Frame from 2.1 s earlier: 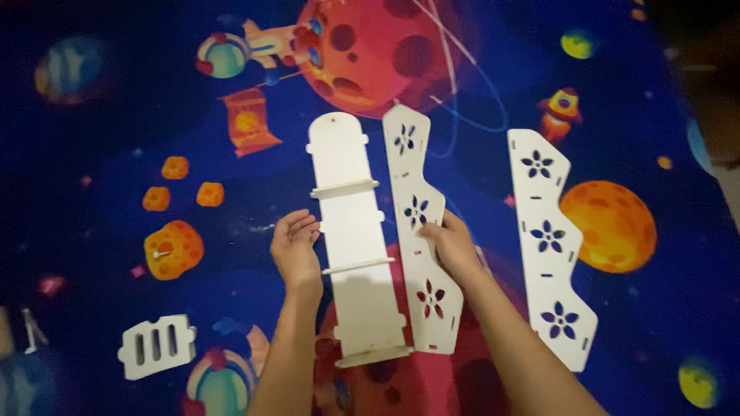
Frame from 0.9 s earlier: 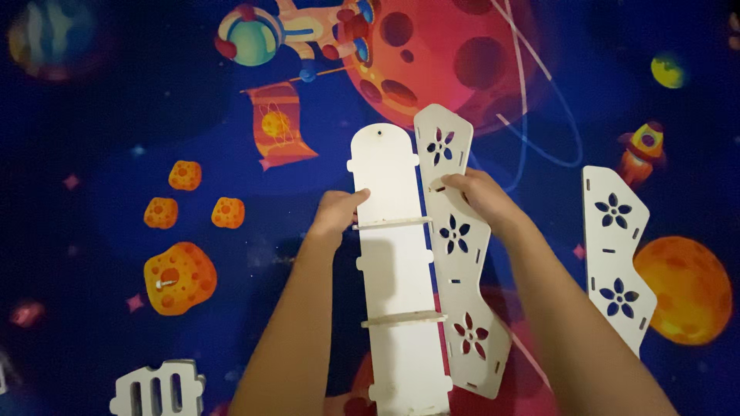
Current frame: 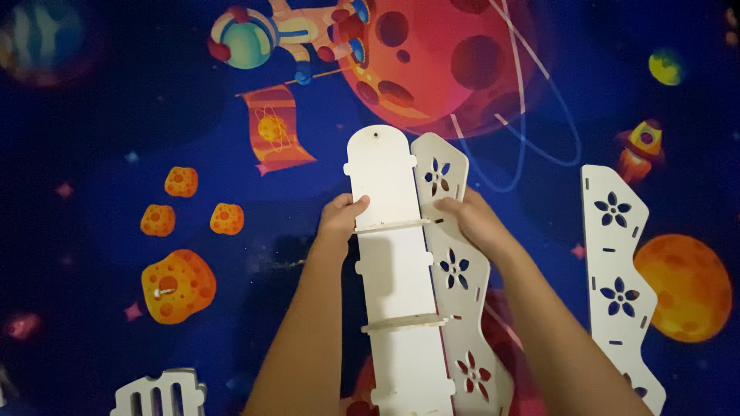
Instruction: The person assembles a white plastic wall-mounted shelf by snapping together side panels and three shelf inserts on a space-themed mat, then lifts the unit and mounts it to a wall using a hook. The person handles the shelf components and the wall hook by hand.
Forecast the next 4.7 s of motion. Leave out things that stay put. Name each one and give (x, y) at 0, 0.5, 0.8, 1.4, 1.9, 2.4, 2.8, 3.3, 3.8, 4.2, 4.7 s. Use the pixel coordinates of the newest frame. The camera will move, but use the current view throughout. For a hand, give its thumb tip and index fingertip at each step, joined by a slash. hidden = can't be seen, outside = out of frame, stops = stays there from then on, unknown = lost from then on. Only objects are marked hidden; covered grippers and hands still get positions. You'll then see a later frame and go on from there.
left hand: (368, 198)/(368, 204) (368, 198)/(370, 202) (367, 199)/(370, 202) (368, 201)/(372, 203) (371, 200)/(375, 203) (372, 203)/(375, 205) (373, 204)/(376, 207) (371, 205)/(374, 206) (371, 203)/(374, 205) (368, 198)/(372, 207) (370, 245)/(352, 219)
right hand: (439, 204)/(430, 192) (438, 196)/(428, 184) (437, 197)/(427, 188) (445, 200)/(432, 185) (443, 193)/(431, 180) (448, 192)/(437, 177) (438, 195)/(431, 187) (425, 203)/(414, 176) (419, 197)/(410, 182) (421, 194)/(415, 187) (434, 228)/(439, 219)

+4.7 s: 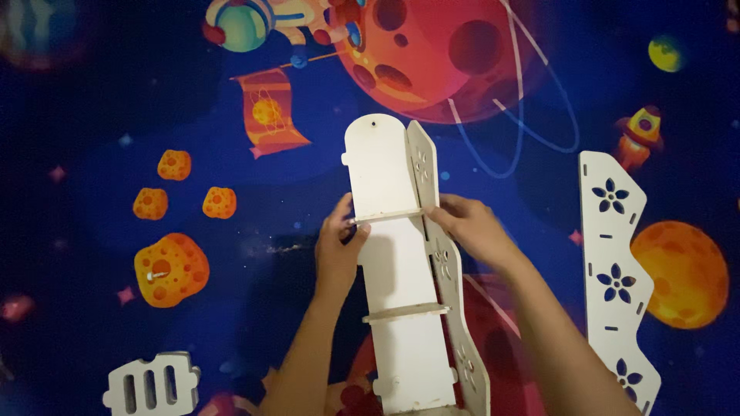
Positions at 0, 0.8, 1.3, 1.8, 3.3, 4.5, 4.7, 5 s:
left hand: (366, 230)/(348, 203) (372, 225)/(363, 213) (374, 226)/(368, 214) (405, 305)/(392, 276) (401, 306)/(387, 311) stops
right hand: (431, 211)/(435, 204) (437, 225)/(432, 218) (427, 229)/(426, 203) (453, 285)/(450, 239) (455, 329)/(451, 319) (458, 326)/(457, 325) (458, 329)/(448, 320) (455, 328)/(450, 312)

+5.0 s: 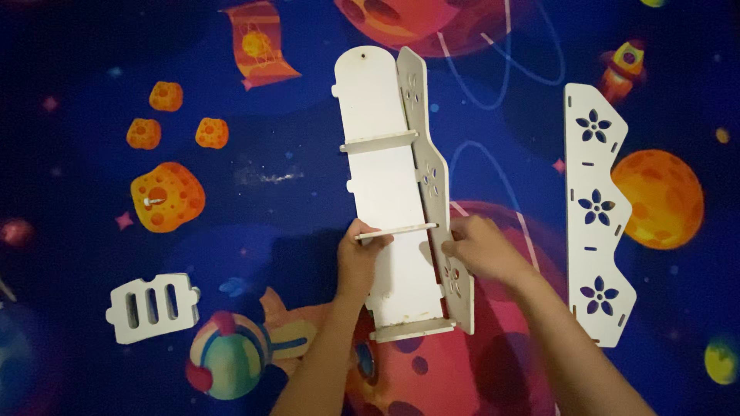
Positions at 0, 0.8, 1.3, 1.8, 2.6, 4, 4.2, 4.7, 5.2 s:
white back panel with three shelves: (386, 187) (386, 189) (385, 190) (389, 189) (386, 191) (381, 201) stops
left hand: (392, 236)/(379, 240) (396, 240)/(380, 244) (395, 240)/(383, 242) (418, 229)/(412, 231) (413, 234)/(410, 235) (346, 139)/(333, 125) (351, 144)/(336, 123) (353, 145)/(336, 126) (347, 187)/(338, 186)
right hand: (443, 247)/(439, 236) (449, 250)/(449, 242) (448, 235)/(446, 226) (453, 224)/(446, 228) (450, 237)/(438, 237) (404, 105)/(399, 105) (408, 113)/(400, 110) (398, 111)/(395, 108) (427, 183)/(422, 175)

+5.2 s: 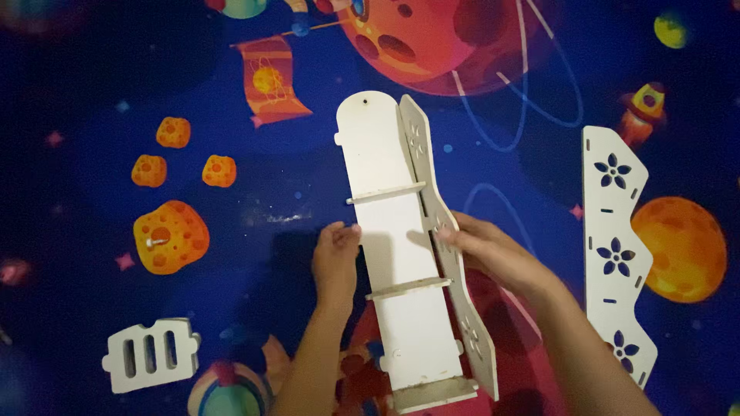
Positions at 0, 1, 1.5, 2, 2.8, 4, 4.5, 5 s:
white back panel with three shelves: (393, 240) (394, 240) (393, 239) (392, 242) (394, 245) (392, 244) (399, 221) (396, 215)
white side panel with flower cutouts: (443, 238) (442, 241) (443, 240) (439, 244) (444, 249) (444, 263) (444, 215) (442, 213)
left hand: (356, 228)/(347, 224) (394, 249)/(358, 224) (395, 251)/(335, 197) (395, 250)/(340, 194) (404, 318)/(362, 265) (368, 327)/(349, 303) (381, 319)/(385, 318) (404, 328)/(398, 312)
right hand: (442, 235)/(435, 220) (448, 249)/(447, 236) (443, 246)/(441, 190) (435, 243)/(431, 186) (455, 316)/(436, 287) (482, 378)/(454, 331) (469, 334)/(458, 324) (470, 340)/(467, 328)

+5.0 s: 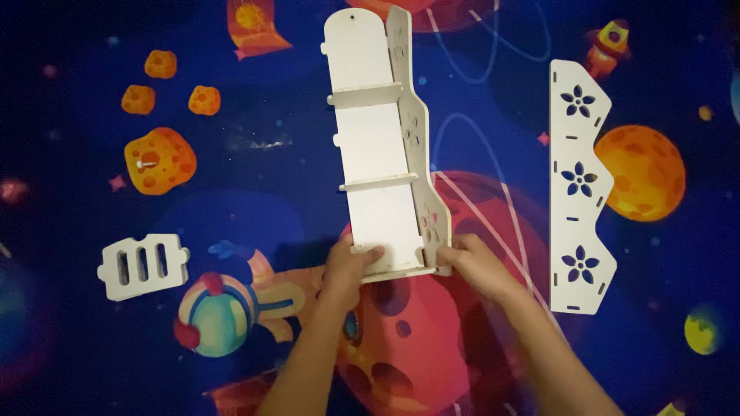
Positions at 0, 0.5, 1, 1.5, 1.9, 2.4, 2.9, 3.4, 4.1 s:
left hand: (381, 250)/(376, 238) (379, 251)/(377, 239) (377, 251)/(371, 238) (379, 252)/(374, 232) (375, 251)/(373, 234) (377, 251)/(373, 237) (378, 251)/(375, 238) (365, 246)/(356, 254) (348, 181)/(344, 172)
right hand: (441, 255)/(441, 251) (438, 257)/(430, 253) (444, 275)/(428, 261) (439, 275)/(429, 255) (434, 285)/(445, 255) (432, 283)/(428, 267) (447, 268)/(444, 247) (454, 212)/(439, 207) (423, 152)/(412, 144)

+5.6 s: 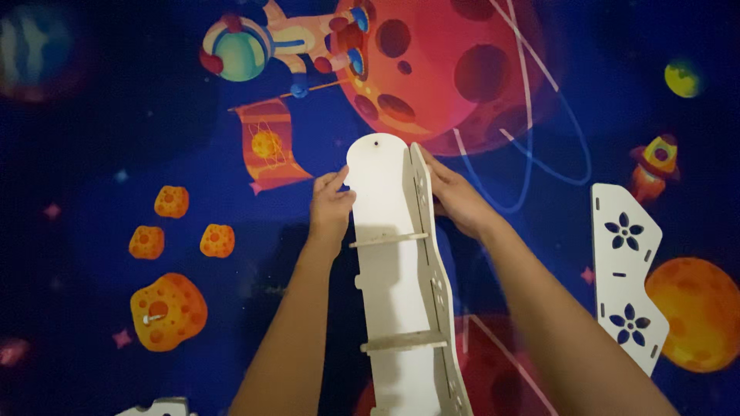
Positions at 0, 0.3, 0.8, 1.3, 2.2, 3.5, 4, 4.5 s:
white back panel with three shelves: (392, 283) (392, 288) (391, 292) (387, 291) (391, 295) (389, 306) stops
white side panel with flower cutouts: (438, 284) (436, 287) (435, 292) (433, 292) (434, 303) (432, 326) stops
left hand: (352, 194)/(347, 170) (355, 195)/(350, 172) (357, 200)/(345, 169) (352, 197)/(337, 169) (358, 251)/(338, 232) outside/(339, 377) outside/(298, 391) outside
right hand: (423, 166)/(415, 149) (416, 168)/(412, 147) (418, 184)/(413, 167) (429, 184)/(428, 165) (434, 224)/(443, 194) outside/(466, 362) outside/(491, 367) (308, 411)/(307, 370)

